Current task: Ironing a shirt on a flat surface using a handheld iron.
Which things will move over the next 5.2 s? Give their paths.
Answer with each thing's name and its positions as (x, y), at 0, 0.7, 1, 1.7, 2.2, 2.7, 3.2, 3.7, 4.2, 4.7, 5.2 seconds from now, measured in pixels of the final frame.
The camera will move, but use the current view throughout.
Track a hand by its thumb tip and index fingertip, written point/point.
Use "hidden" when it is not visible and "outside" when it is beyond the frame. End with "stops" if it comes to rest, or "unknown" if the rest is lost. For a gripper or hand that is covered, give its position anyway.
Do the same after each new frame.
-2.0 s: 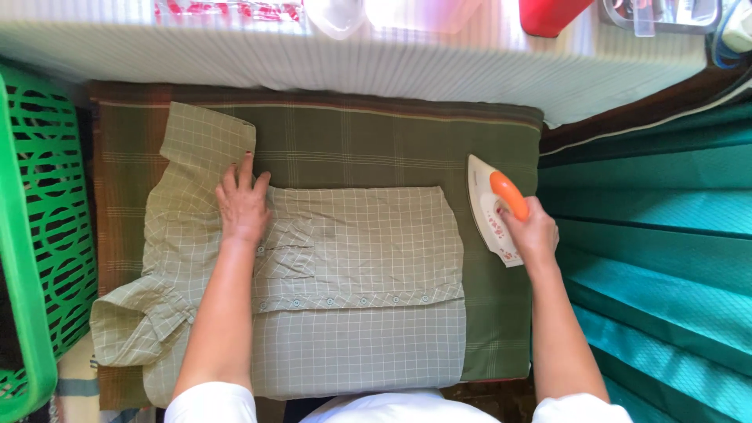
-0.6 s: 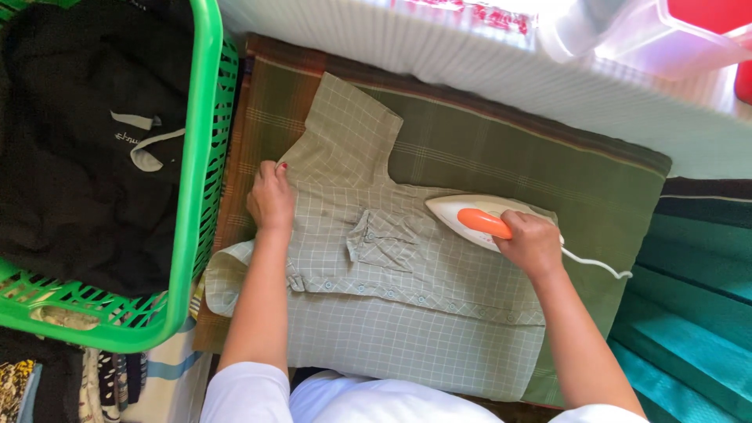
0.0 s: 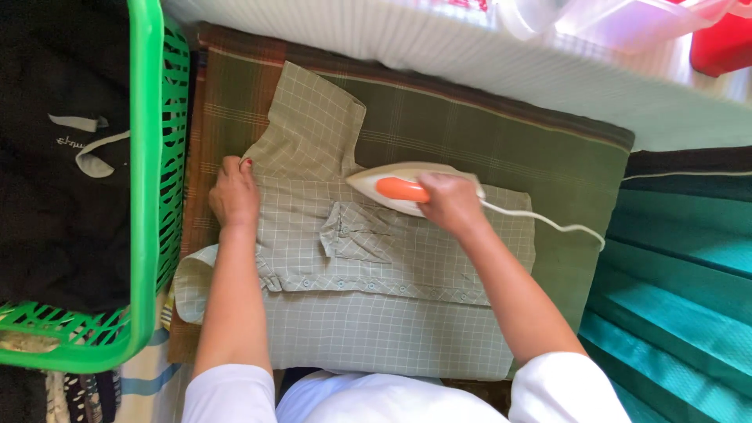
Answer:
white iron with orange handle: (408, 189) (408, 191) (442, 196) (469, 231) (472, 215) (312, 215) (297, 273) (290, 257) (308, 210) (299, 208) (278, 194)
light green checked shirt: (353, 247) (353, 244) (353, 248) (356, 242) (352, 241) (352, 241) (368, 231) (361, 231) (353, 228) (357, 223) (361, 226)
left hand: (247, 161)/(240, 166) (238, 174)/(234, 180) (241, 173)/(232, 180) (243, 199)/(222, 185) (361, 233)/(342, 207) (247, 192)/(226, 167) (251, 153)/(247, 154) (248, 152)/(249, 153) (233, 147)/(235, 148) (244, 132)/(236, 137) (230, 158)/(225, 169)
right hand: (422, 201)/(423, 188) (421, 204)/(420, 189) (454, 212)/(453, 197) (481, 244)/(487, 234) (486, 227)/(496, 217) (316, 225)/(339, 209) (302, 285)/(319, 270) (290, 272)/(311, 260) (316, 225)/(331, 212) (313, 226)/(322, 210) (292, 211)/(302, 196)

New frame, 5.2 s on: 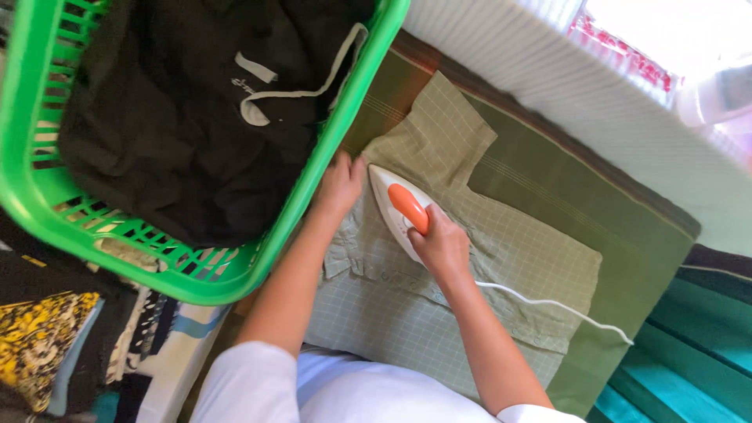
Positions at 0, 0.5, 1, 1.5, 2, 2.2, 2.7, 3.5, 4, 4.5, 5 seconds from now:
white iron with orange handle: (404, 213) (401, 221) (375, 201) (377, 221) (373, 203) (369, 212) (372, 192) (375, 209) (389, 209) (378, 213) (379, 206)
light green checked shirt: (437, 258) (438, 257) (439, 252) (442, 256) (445, 252) (441, 252) (441, 255) (447, 263) (430, 263) (446, 258) (453, 263)
left hand: (361, 161)/(348, 169) (348, 234)/(326, 208) (297, 247)/(303, 228) (299, 245)/(302, 239) (318, 242)/(314, 239) (311, 243)/(309, 237) (301, 245)/(300, 235) (329, 270)/(321, 255) (330, 247)/(317, 252) (328, 251)/(327, 247) (307, 246)/(312, 235)
right hand: (413, 233)/(425, 222) (410, 241)/(422, 228) (385, 217)/(396, 200) (397, 236)/(398, 218) (389, 213)/(395, 193) (385, 224)/(386, 204) (383, 204)/(393, 187) (382, 221)/(384, 202) (389, 220)/(390, 205) stops

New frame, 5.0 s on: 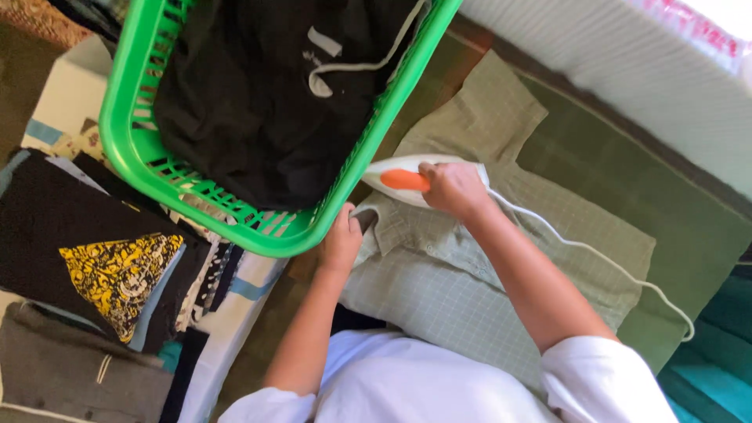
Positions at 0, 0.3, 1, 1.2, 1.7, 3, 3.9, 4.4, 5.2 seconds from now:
white iron with orange handle: (417, 179) (423, 178) (427, 184) (411, 173) (426, 175) (480, 224) (551, 311) (553, 261) (537, 216)
light green checked shirt: (488, 241) (481, 236) (482, 234) (480, 235) (482, 237) (483, 247) (484, 257) (483, 254) (474, 255)
left hand: (348, 216)/(353, 205) (361, 216)/(354, 204) (363, 215)/(352, 208) (364, 216)/(352, 210) (364, 215)/(352, 209) (369, 230)/(380, 205) (530, 200)/(534, 200) (523, 206)/(528, 192) (407, 158)/(394, 154)
right hand: (428, 194)/(424, 176) (436, 189)/(427, 170) (437, 197)/(444, 183) (419, 183)/(428, 171) (435, 188)/(450, 177) (489, 238)/(497, 228) (557, 336)/(562, 334) (560, 283)/(563, 272) (541, 234)/(545, 219)

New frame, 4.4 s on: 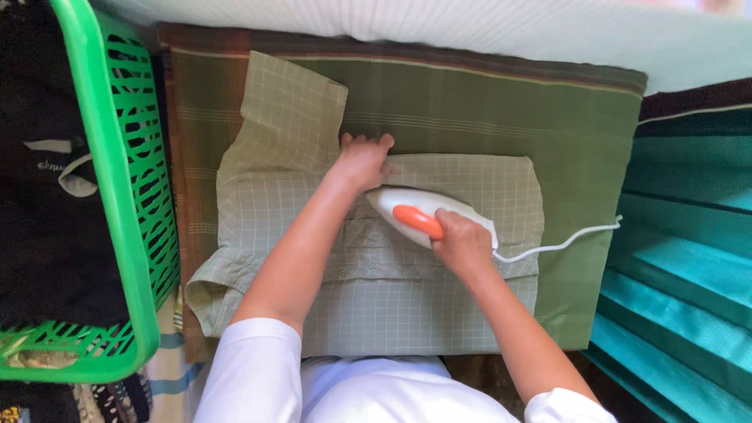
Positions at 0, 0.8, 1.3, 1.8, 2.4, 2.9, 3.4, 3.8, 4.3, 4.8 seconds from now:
white iron with orange handle: (425, 217) (388, 179) (503, 188) (456, 209) (401, 195) (407, 197) (401, 195) (433, 231) (423, 232) (400, 236)
left hand: (387, 165)/(386, 148) (245, 173)/(233, 175) (238, 180)/(227, 181) (326, 230)/(309, 223) (327, 231)/(329, 226) (341, 222)/(333, 227) (339, 223)/(331, 228) (343, 223)/(333, 227) (337, 237)/(329, 239) (326, 232)/(328, 230)
right hand: (442, 237)/(439, 225) (402, 195)/(397, 179) (521, 204)/(524, 183) (474, 220)/(480, 208) (420, 207)/(420, 196) (426, 208)/(424, 198) (420, 205)/(419, 195) (449, 244)/(450, 231) (439, 245)/(441, 234) (415, 253)/(413, 241)

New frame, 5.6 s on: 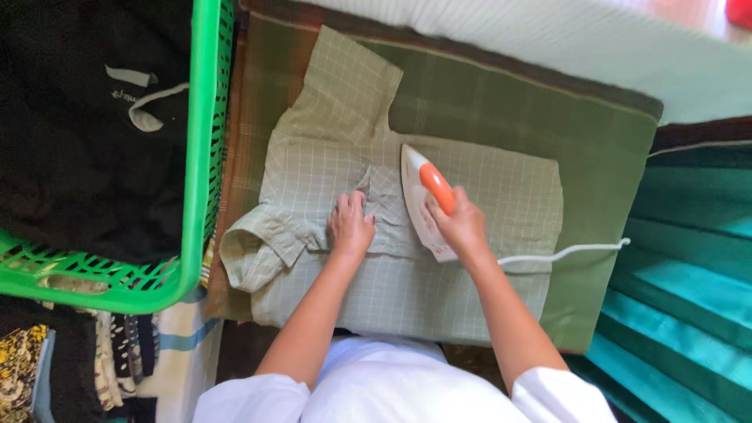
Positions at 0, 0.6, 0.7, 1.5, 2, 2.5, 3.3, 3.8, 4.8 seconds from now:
white iron with orange handle: (429, 202) (403, 197) (404, 197) (431, 192) (429, 181) (451, 221) (431, 222) (436, 219) (367, 177)
left hand: (371, 218)/(363, 204) (370, 219)/(363, 221) (370, 218)/(363, 220) (367, 214)/(368, 204) (366, 220)/(372, 201) (361, 216)/(370, 203) (363, 213)/(364, 187) (355, 210)/(349, 178) (271, 171)/(266, 172)
right hand: (428, 207)/(444, 201) (398, 199)/(417, 198) (398, 199)/(416, 197) (442, 202)/(446, 191) (440, 188)/(439, 176) (465, 233)/(462, 219) (440, 234)/(443, 224) (446, 240)/(456, 225) (380, 190)/(386, 173)

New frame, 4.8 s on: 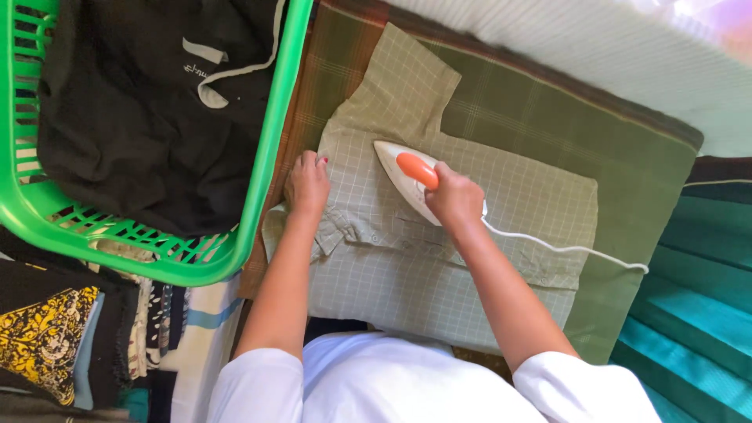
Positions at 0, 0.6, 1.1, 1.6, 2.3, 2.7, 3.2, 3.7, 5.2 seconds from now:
white iron with orange handle: (418, 179) (420, 203) (426, 197) (509, 185) (603, 226) (496, 236) (599, 257) (514, 243) (387, 251)
left hand: (323, 161)/(317, 161) (323, 151)/(316, 156) (354, 167)/(344, 141) (368, 175)/(352, 146) (365, 176)/(352, 150) (364, 218)/(352, 193) (304, 241)/(275, 230) (316, 229)/(298, 227) (318, 224)/(296, 211)
right hand: (430, 193)/(438, 177) (431, 214)/(433, 198) (437, 206)/(438, 195) (516, 194)/(520, 180) (614, 235)/(621, 226) (505, 258)/(503, 239) (616, 271)/(627, 267) (528, 253)/(533, 243) (398, 261)/(400, 252)

